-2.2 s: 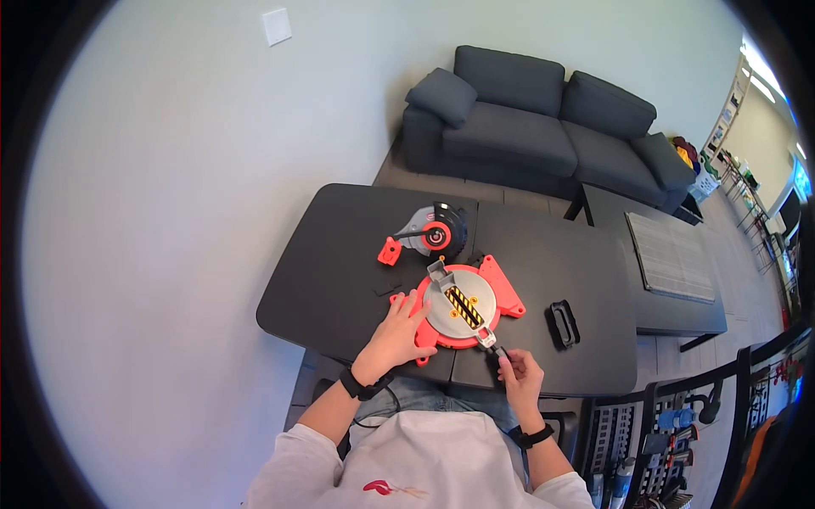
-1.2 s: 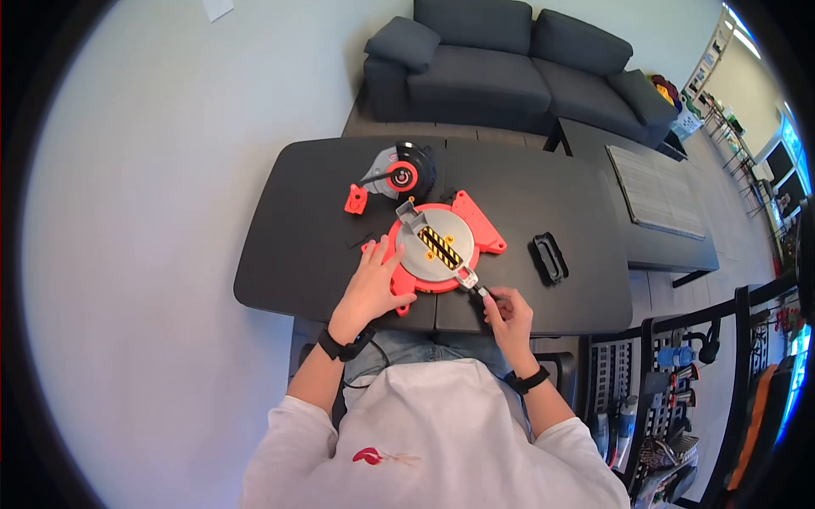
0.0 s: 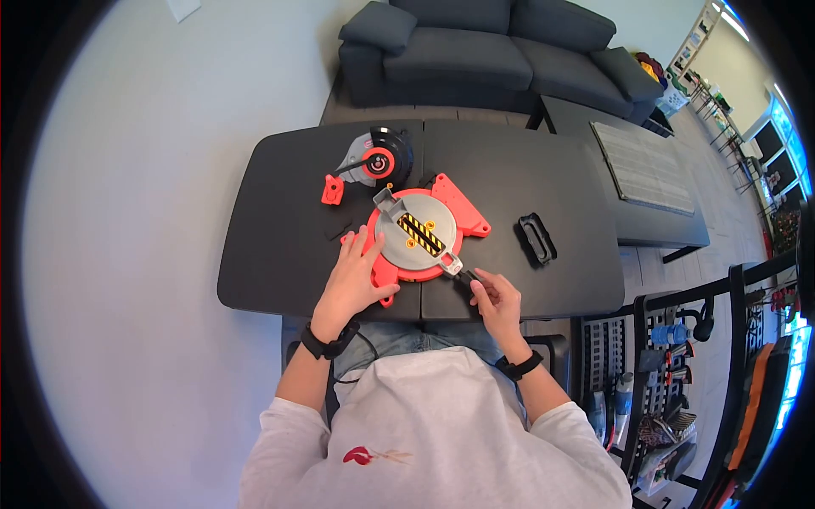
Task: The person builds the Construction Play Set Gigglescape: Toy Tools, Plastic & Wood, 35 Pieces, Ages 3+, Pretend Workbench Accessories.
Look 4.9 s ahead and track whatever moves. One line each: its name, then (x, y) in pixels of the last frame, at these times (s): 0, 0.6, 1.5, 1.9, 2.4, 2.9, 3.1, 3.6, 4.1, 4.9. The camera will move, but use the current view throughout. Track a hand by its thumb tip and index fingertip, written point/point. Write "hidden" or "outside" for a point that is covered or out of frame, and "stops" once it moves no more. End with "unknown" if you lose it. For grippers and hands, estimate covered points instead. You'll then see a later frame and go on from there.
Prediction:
black and red toy saw head with blade: (377, 159) (377, 159) (377, 159) (377, 159) (377, 159) (377, 159) (377, 159) (377, 159) (377, 159) (369, 130)

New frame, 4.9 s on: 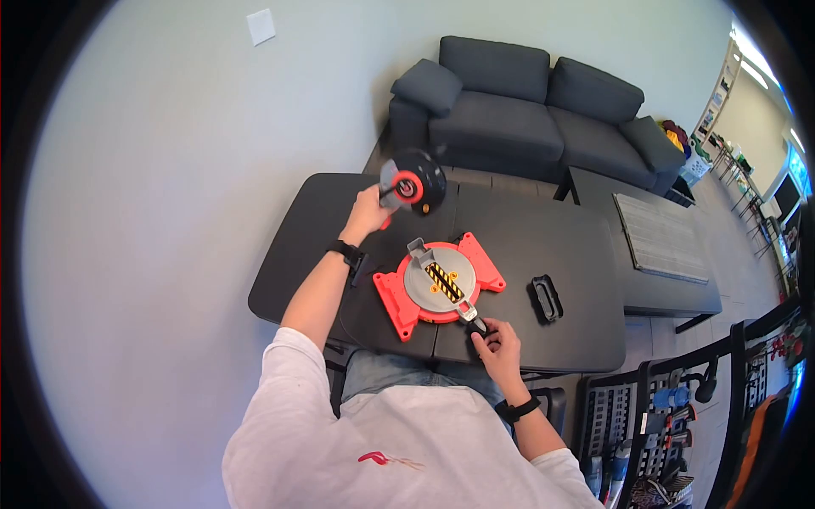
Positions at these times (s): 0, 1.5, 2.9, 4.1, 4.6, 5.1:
black and red toy saw head with blade: (411, 185) (442, 221) (449, 249) stops
small flat black plastic piece: hidden hidden (377, 267) (395, 272) stops
left hand: (396, 207)/(390, 196) (427, 238)/(427, 224) (369, 269)/(363, 260) (386, 278)/(391, 271) stops

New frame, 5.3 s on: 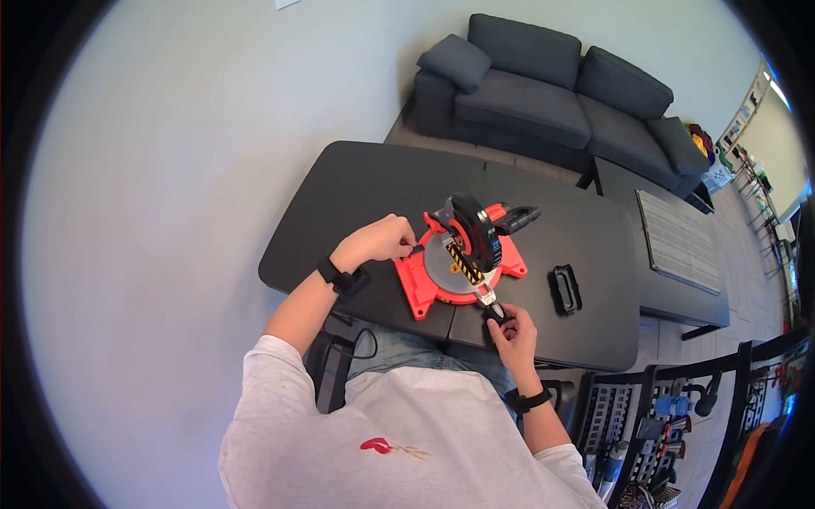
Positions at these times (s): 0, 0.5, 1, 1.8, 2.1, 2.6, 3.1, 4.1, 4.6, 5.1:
small flat black plastic piece: (415, 249) (418, 247) (419, 250) (424, 264) (425, 269) (423, 252) (421, 242) (422, 239) (420, 237) (422, 232)
left hand: (407, 250)/(408, 247) (408, 247)/(413, 241) (409, 253)/(414, 245) (414, 266)/(422, 260) (415, 269)/(423, 263) (412, 254)/(420, 247) (412, 245)/(417, 237) (414, 248)/(417, 237) (409, 240)/(418, 232) (414, 228)/(421, 229)

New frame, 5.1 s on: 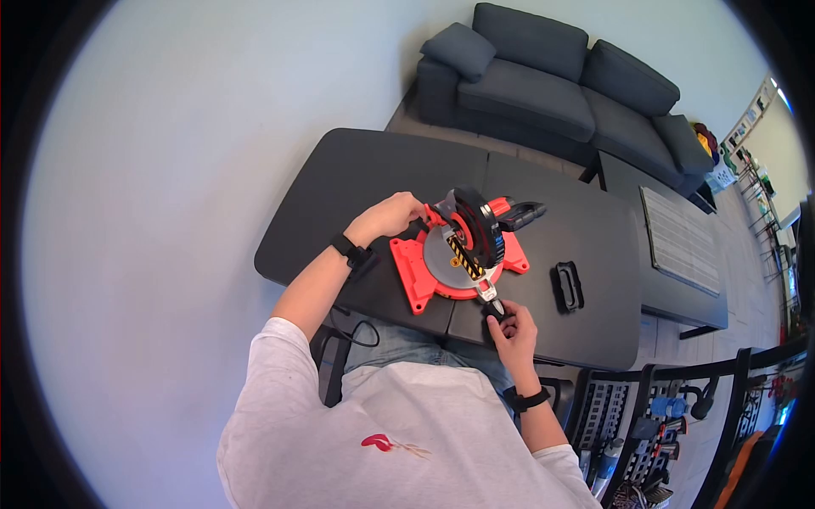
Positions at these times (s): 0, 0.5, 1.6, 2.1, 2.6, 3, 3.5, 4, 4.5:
small flat black plastic piece: (422, 224) (417, 232) (414, 250) (418, 282) (418, 282) (423, 287) stops
left hand: (414, 219)/(421, 221) (412, 227)/(418, 227) (404, 244)/(410, 240) (415, 273)/(420, 270) (418, 268)/(423, 261) (408, 251)/(403, 249) (411, 265)/(407, 245) (430, 307)/(421, 254) (425, 304)/(422, 257)

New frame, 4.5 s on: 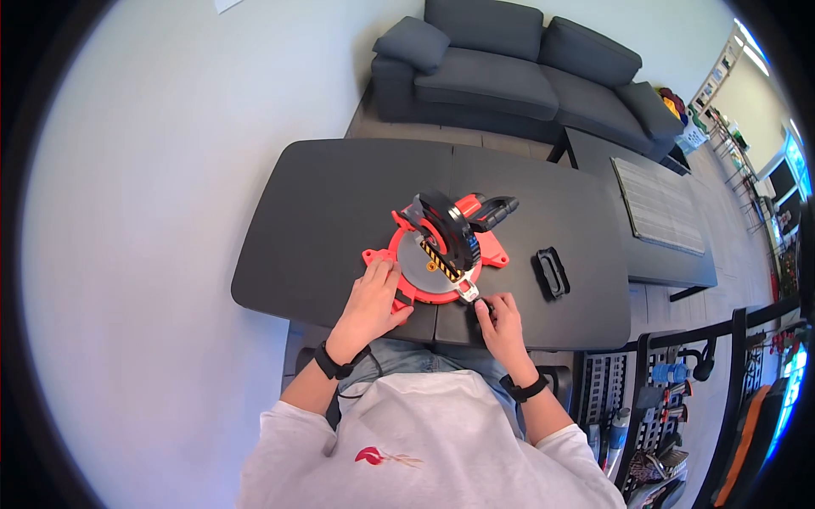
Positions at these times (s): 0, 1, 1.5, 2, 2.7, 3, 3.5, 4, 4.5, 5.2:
left hand: (407, 314)/(397, 266) (400, 328)/(399, 268) stops

